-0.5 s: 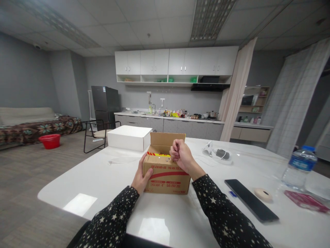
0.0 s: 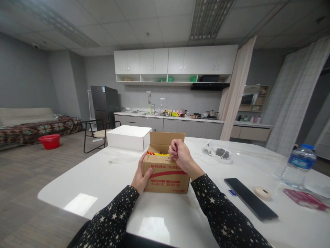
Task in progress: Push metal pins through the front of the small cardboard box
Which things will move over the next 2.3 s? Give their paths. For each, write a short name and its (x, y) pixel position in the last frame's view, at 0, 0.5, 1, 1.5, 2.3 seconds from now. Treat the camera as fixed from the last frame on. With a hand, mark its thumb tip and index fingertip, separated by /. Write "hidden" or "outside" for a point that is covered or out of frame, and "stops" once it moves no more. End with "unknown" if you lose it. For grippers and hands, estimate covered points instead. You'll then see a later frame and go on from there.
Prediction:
right hand: (173, 143)/(178, 149) (170, 146)/(173, 152) (172, 147)/(170, 146) (173, 147)/(169, 146) (170, 159)/(164, 154)

